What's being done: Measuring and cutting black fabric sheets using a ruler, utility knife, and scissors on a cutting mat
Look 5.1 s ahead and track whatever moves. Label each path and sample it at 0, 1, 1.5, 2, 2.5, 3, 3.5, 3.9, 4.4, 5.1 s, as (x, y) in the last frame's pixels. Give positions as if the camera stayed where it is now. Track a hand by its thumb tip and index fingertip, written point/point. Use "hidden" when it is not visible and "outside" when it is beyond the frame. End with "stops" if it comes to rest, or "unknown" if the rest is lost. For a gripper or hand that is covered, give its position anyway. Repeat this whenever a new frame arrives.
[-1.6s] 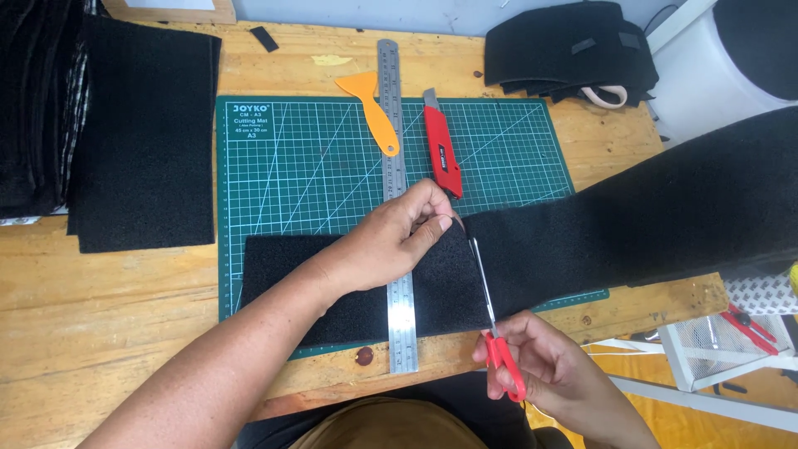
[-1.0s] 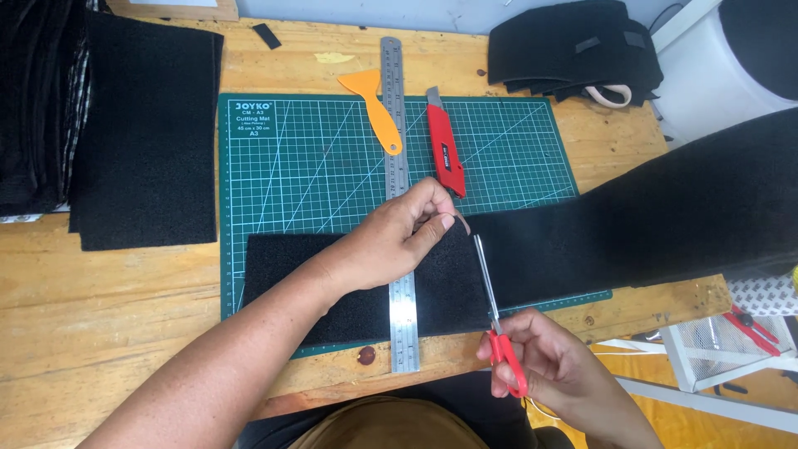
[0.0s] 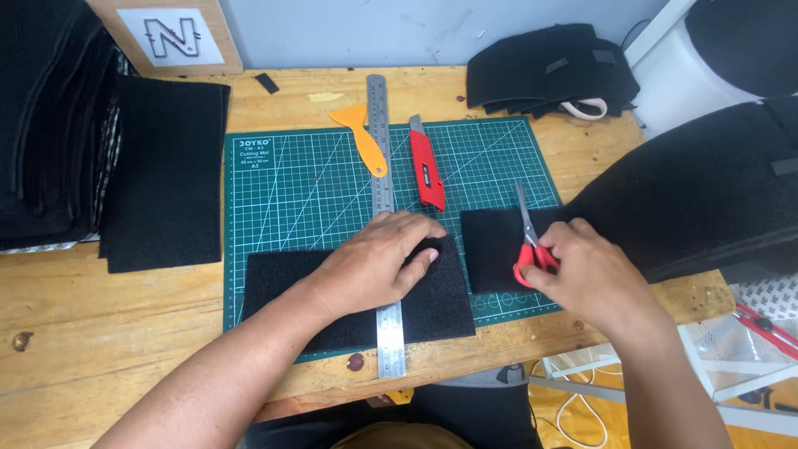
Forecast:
steel ruler: (383, 206) (383, 206) (399, 199) (411, 190) (398, 187) (412, 186) stops
short black fabric rectangle: (357, 317) (353, 306) (366, 297) (365, 294) (320, 272) (314, 242) (317, 208) (320, 222) (338, 246) (353, 202)
long black fabric strip: (617, 218) (593, 232) stops
left hand: (436, 257)/(442, 239) (362, 177)/(362, 173) (343, 272)/(322, 239) (328, 257)/(321, 251) (284, 177)/(273, 169) (180, 114)/(258, 127) (248, 147)/(247, 111) (259, 159)/(255, 104) (298, 180)/(300, 133) (313, 193)/(321, 182)
right hand: (524, 272)/(541, 258) (373, 287)/(390, 244) (398, 243)/(396, 209) (409, 235)/(399, 213) (396, 254)/(398, 238) (369, 233)/(373, 224) (367, 228)/(376, 206) (369, 227)/(373, 219) (378, 209)/(379, 193) (392, 187)/(392, 168)

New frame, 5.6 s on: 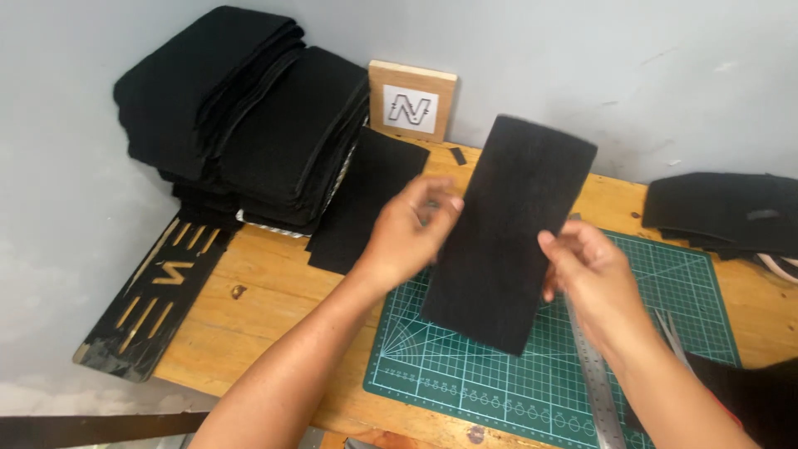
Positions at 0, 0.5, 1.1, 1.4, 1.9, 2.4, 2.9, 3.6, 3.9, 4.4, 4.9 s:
steel ruler: (581, 339) (581, 339) (581, 339) (581, 339) (581, 339) (581, 339) (581, 339) (581, 339) (581, 339) (590, 297) (595, 305)
short black fabric rectangle: (505, 234) (395, 190) (379, 173) (384, 177) (376, 206) stops
left hand: (456, 205)/(453, 188) (369, 142)/(375, 131) (415, 223)/(407, 204) (432, 232)/(427, 208) (528, 325)/(531, 307) (572, 414)/(559, 413) (593, 418)/(600, 413) (570, 438)/(591, 422) (568, 442)/(594, 424) (595, 442)/(605, 431) outside/(610, 446)
right hand: (546, 238)/(544, 232) (411, 183)/(415, 180) (444, 182)/(451, 177) (583, 265)/(580, 250) outside/(609, 441) outside/(631, 428) outside/(630, 422) outside/(625, 436) outside/(626, 436) outside/(616, 448) outside

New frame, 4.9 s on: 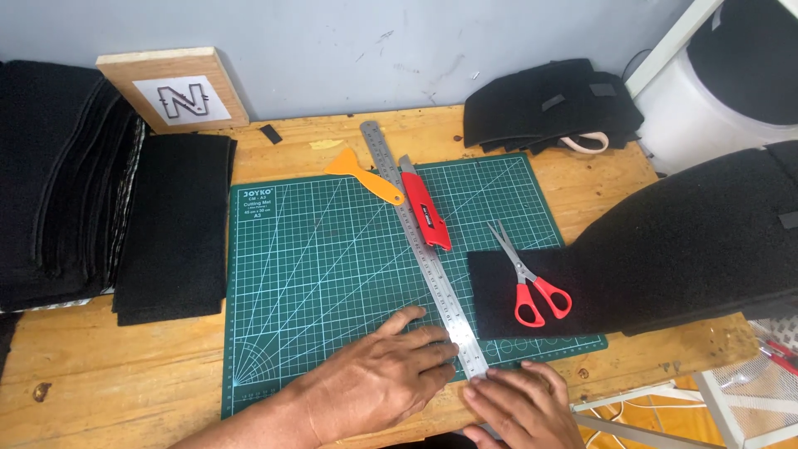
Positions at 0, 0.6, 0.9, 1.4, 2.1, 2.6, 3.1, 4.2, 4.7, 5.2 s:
steel ruler: (419, 246) (428, 264) (437, 253) (446, 243) (439, 245) (411, 250) (405, 243) (374, 245) stops
long black fabric strip: (623, 269) (623, 269) (623, 269) (618, 267) (594, 276) (584, 278) (581, 280) (560, 272) (551, 296) (535, 294)
left hand: (439, 389)/(451, 373) (444, 381)/(446, 376) (449, 382)/(464, 363) (477, 391)/(492, 336) (443, 382)/(452, 340) (418, 389)/(436, 348) (415, 399)/(431, 355) (388, 402)/(398, 362) (382, 401)/(387, 363) (364, 405)/(370, 365)
right hand: (462, 428)/(465, 392) (480, 419)/(480, 415) (517, 407)/(512, 402) (536, 381)/(534, 362) (513, 377)/(519, 355) (450, 402)/(455, 377) (445, 378)/(455, 343) (512, 319)/(501, 296) (586, 372)/(592, 350) (589, 333)/(590, 294)

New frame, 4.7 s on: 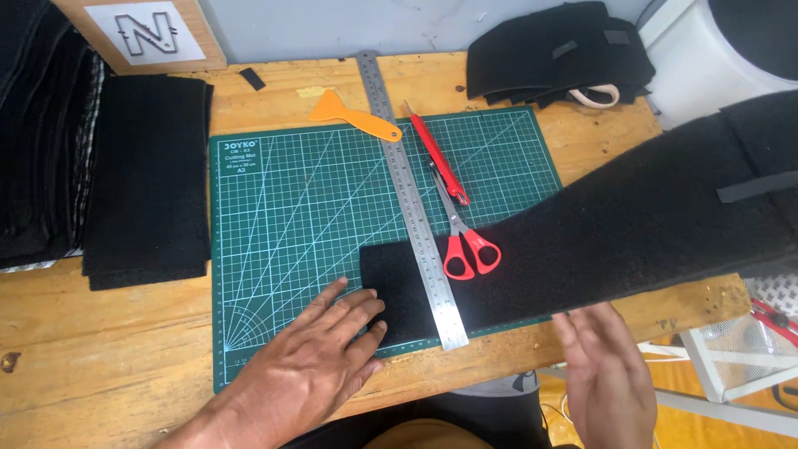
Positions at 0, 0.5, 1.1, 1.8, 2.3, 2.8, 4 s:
long black fabric strip: (555, 256) (539, 254) (522, 255) (497, 254) (477, 262) (473, 268) (472, 279)
left hand: (383, 364)/(387, 325) (363, 368)/(369, 328) (350, 376)/(350, 334) (318, 362)/(315, 331) (304, 365)/(296, 335) (338, 322)/(316, 322) (605, 209)/(592, 197)
right hand: (587, 331)/(592, 309) (595, 292)/(597, 253) (637, 278)/(629, 249) (621, 246)/(623, 209) (627, 254)/(615, 219) (617, 314)/(585, 311) (635, 248)/(634, 233)

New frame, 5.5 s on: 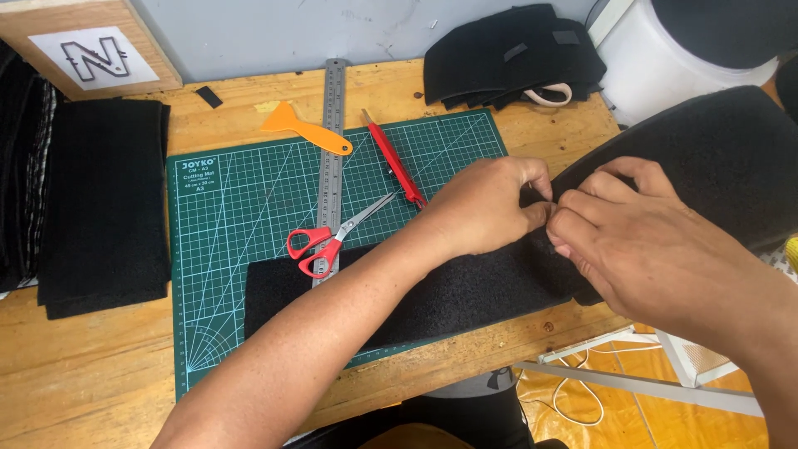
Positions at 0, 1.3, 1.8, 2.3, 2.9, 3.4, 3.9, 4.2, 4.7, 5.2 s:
long black fabric strip: (430, 289) (404, 269) (404, 269) (404, 269) (404, 269) (404, 269) (404, 269) (404, 269) (402, 293) (393, 294)
large black fabric roll: (698, 168) (700, 196) (699, 190) (726, 179) (715, 176) (706, 171) (692, 162) (642, 176) stops
left hand: (545, 209)/(547, 203) (587, 244)/(564, 238) (590, 233)/(568, 234) (615, 215)/(585, 216) (593, 180)/(574, 181) (603, 128)/(578, 126) (604, 141)/(565, 99) (491, 221)/(491, 195) (343, 387)/(346, 326) (312, 367)/(309, 314)

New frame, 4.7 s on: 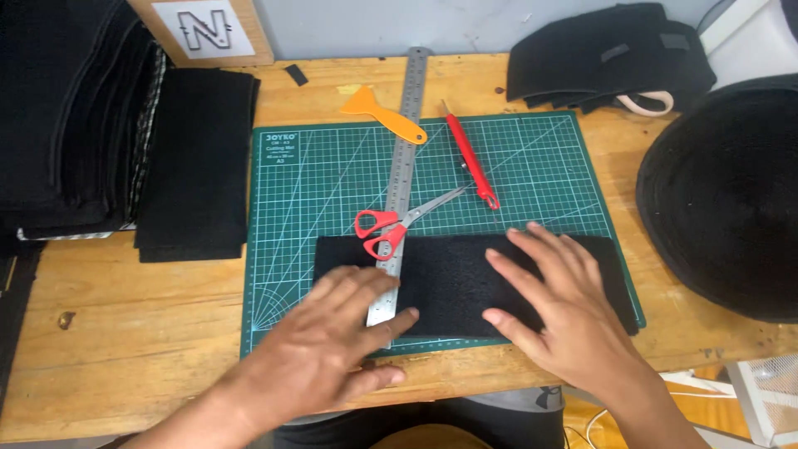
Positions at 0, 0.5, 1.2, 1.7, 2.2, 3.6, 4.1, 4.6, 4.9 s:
steel ruler: (398, 192) (387, 189) (388, 147) (366, 161) stops
long black fabric strip: (471, 286) (461, 286) (448, 285) (436, 288) (403, 296) (459, 273) (408, 287) (368, 301) (359, 301)
left hand: (402, 369)/(410, 310) (371, 344)/(373, 292) (285, 264)/(307, 230) (242, 351)/(274, 316) (177, 367)/(204, 335) (193, 360)/(201, 345) (182, 368)/(201, 345) (191, 371)/(211, 346) (194, 372)/(215, 346)
right hand: (492, 317)/(492, 256) (475, 314)/(466, 256) (473, 314)/(460, 258) (420, 344)/(391, 303) (383, 358)/(353, 316) (458, 331)/(433, 290) (375, 359)/(343, 322) (320, 377)/(288, 339) (310, 377)/(279, 338)

